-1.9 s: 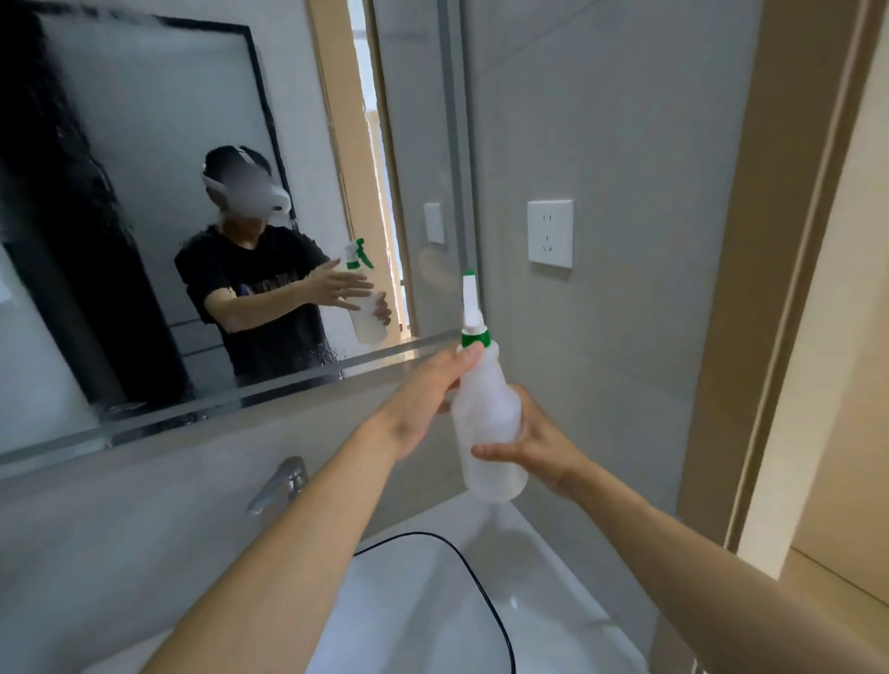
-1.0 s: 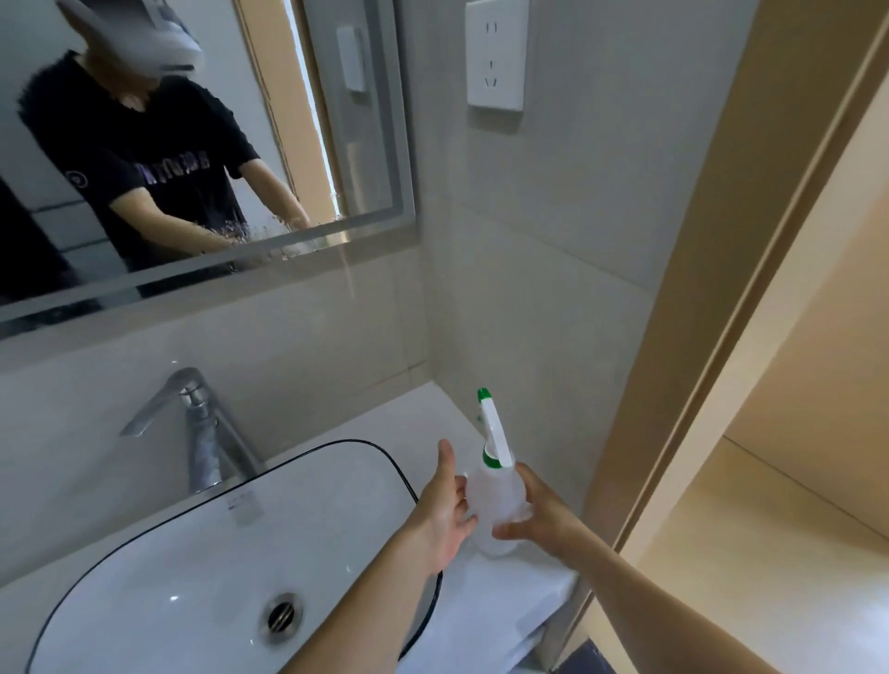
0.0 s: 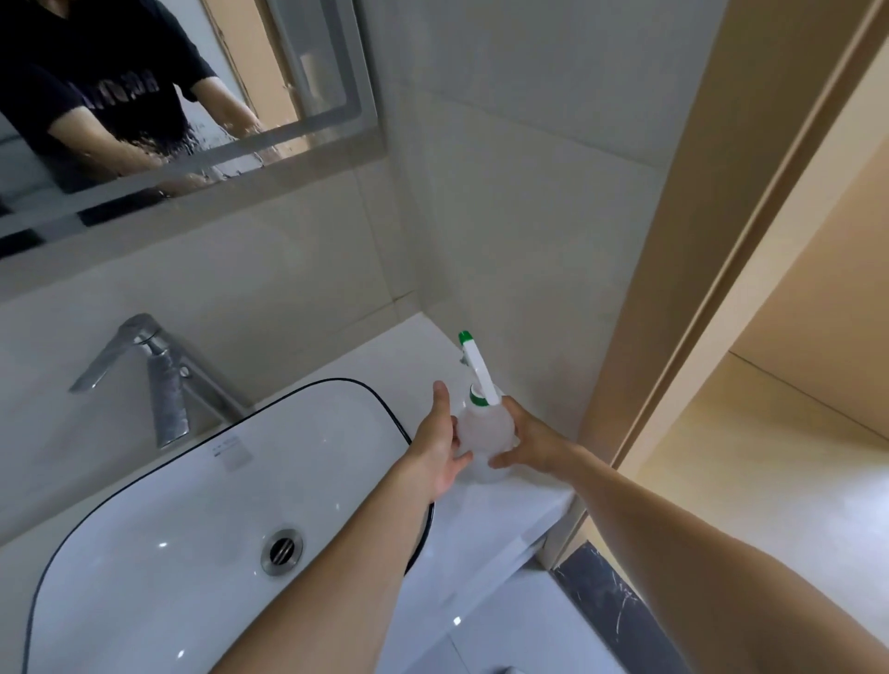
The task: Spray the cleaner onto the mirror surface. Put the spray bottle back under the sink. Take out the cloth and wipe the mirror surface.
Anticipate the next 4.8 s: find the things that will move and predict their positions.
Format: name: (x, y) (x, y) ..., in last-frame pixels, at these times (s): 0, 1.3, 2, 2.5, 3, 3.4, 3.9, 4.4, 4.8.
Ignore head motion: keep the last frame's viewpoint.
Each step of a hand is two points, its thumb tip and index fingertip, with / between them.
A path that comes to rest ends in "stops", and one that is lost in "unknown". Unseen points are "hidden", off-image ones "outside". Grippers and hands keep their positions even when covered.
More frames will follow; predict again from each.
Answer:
white spray bottle with green nozzle: (485, 422) (470, 443) hidden hidden hidden hidden hidden hidden hidden
left hand: (442, 381)/(472, 418) (298, 243)/(321, 271) outside outside outside outside outside outside outside
right hand: (488, 471)/(486, 407) (448, 244)/(430, 226) outside outside outside outside (357, 604)/(356, 590) (350, 586)/(347, 599) (348, 605)/(342, 609)

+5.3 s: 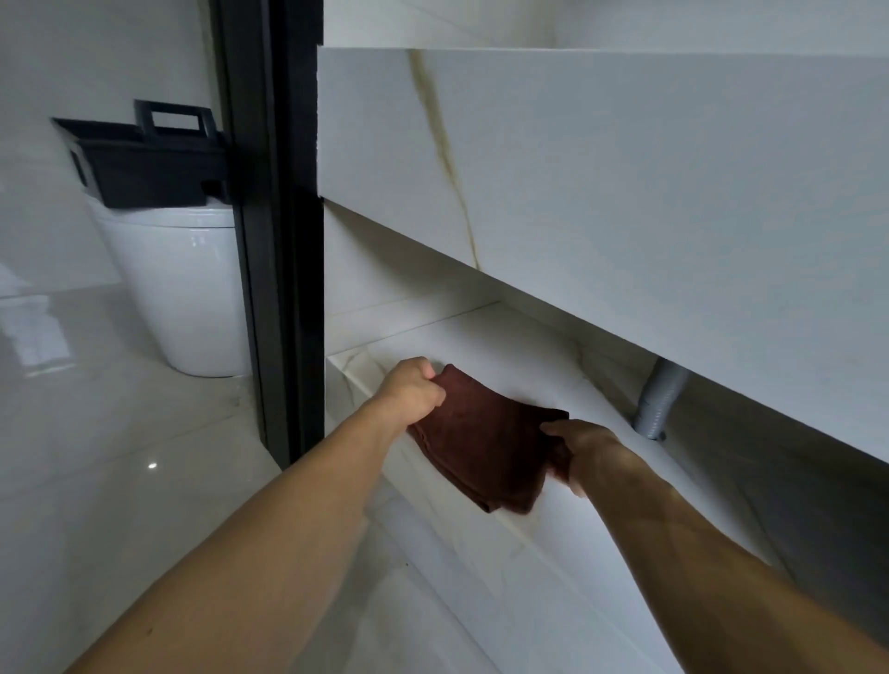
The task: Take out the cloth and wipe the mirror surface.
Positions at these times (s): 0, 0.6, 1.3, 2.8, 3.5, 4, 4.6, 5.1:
folded dark brown cloth: (489, 439) (325, 419) hidden hidden hidden hidden outside hidden
left hand: (433, 400)/(434, 389) (248, 396)/(241, 375) unknown
right hand: (534, 437)/(539, 435) (401, 403)/(399, 381) outside unknown

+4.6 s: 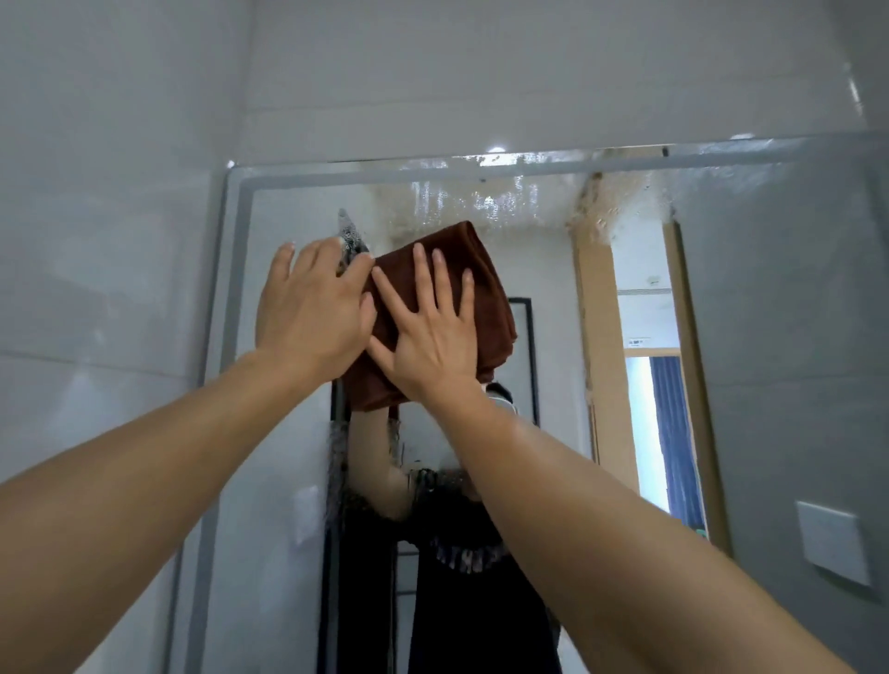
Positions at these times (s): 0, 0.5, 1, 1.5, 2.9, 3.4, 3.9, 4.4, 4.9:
folded dark brown cloth: (424, 314) (681, 261) (643, 243) (397, 267) (530, 202) (334, 203) (284, 262) (434, 234) (747, 194)
left hand: (361, 293)/(355, 259) (571, 279)/(573, 232) (479, 255)/(476, 202) (347, 233)/(346, 196) (384, 216)/(383, 175) (252, 232)/(257, 186) (229, 237)/(235, 189) (364, 240)/(360, 205) (666, 208)/(654, 169)
right hand: (365, 334)/(384, 270) (629, 256)/(659, 202) (585, 228)/(629, 182) (329, 277)/(344, 219) (475, 191)/(504, 146) (268, 209)/(279, 161) (210, 280)/(230, 215) (378, 252)/(377, 199) (699, 195)/(710, 141)

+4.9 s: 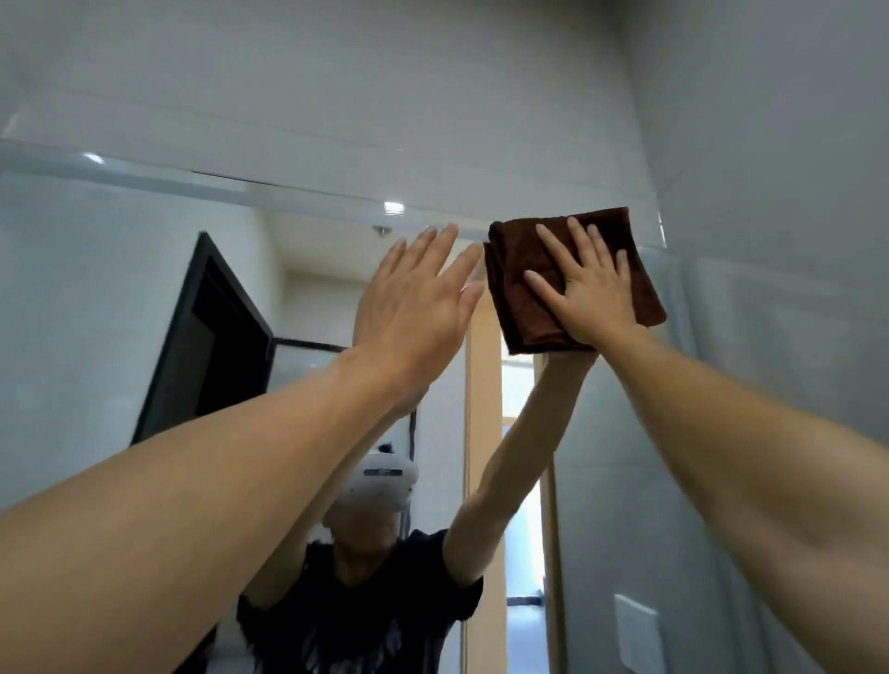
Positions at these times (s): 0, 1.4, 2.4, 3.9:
folded dark brown cloth: (572, 281) (300, 335) (452, 368) (165, 640)
left hand: (476, 276)/(475, 237) (256, 240)/(279, 266) (534, 386)/(516, 321) (254, 639)/(237, 544)
right hand: (531, 274)/(545, 227) (241, 334)/(288, 258) (538, 350)/(532, 292) (210, 541)/(233, 461)

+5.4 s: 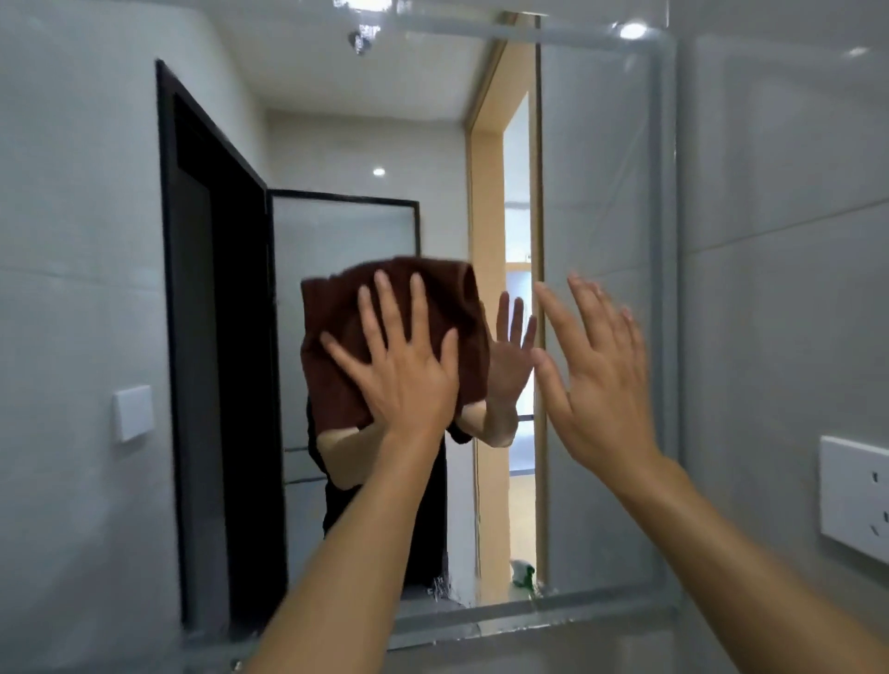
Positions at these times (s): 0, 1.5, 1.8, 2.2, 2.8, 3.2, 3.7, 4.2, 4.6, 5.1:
folded dark brown cloth: (396, 347) (613, 130) (611, 290) (611, 521) (487, 593) (575, 576) (415, 600) (211, 632) (473, 568) (471, 551)
left hand: (449, 331)/(409, 282) (680, 152)/(676, 98) (683, 320)/(684, 257) (663, 568)/(674, 509) (517, 643)/(550, 587) (592, 630)/(629, 570) (435, 654)/(471, 593) outside/(279, 610) (495, 620)/(518, 549) (502, 595)/(513, 519)
right hand: (542, 346)/(546, 282) (713, 231)/(736, 159) (707, 290)/(718, 233) (707, 442)/(707, 387) (669, 534)/(670, 472) (667, 537)/(672, 476) (588, 553)/(604, 487) (441, 545)/(446, 474) (547, 517)/(560, 448) (547, 522)/(561, 448)

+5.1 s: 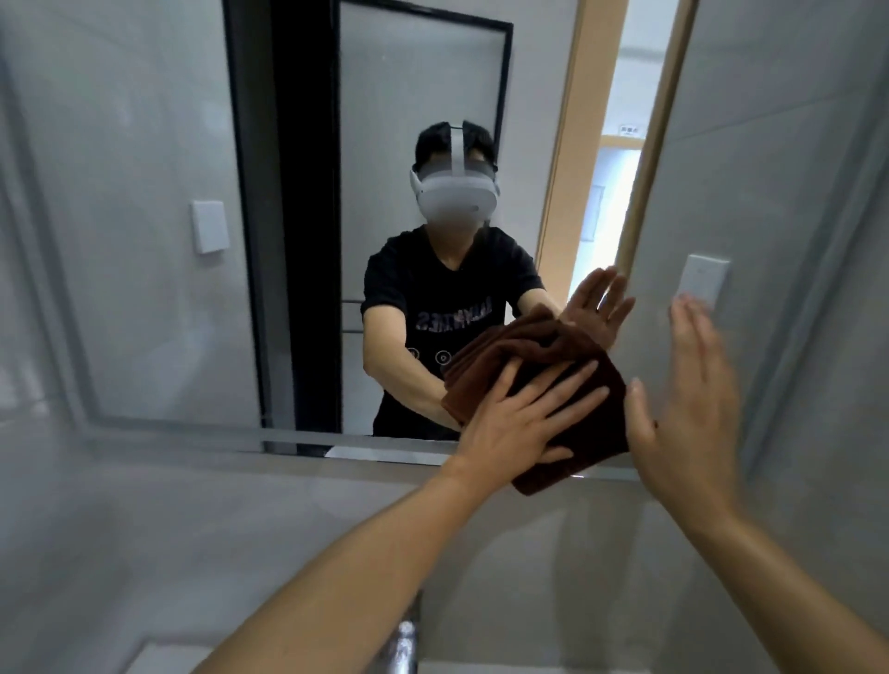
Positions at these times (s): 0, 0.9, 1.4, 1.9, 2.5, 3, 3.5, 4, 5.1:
folded dark brown cloth: (538, 399) (131, 416) (375, 375) (508, 391) (102, 311) (458, 245) (517, 231) (59, 106) outside
left hand: (562, 442)/(591, 376) (196, 400)/(120, 361) (425, 359)/(386, 312) (494, 428)/(477, 375) (180, 326)/(106, 250) (483, 229)/(472, 164) (574, 242)/(580, 155) (127, 80)/(52, 13) outside
right hand: (638, 380)/(682, 302) (417, 380)/(419, 295) (401, 336)/(385, 249) (468, 299)/(468, 203) (232, 243)/(207, 128) (486, 224)/(496, 121) (661, 191)/(696, 100) (541, 97)/(574, 8) outside

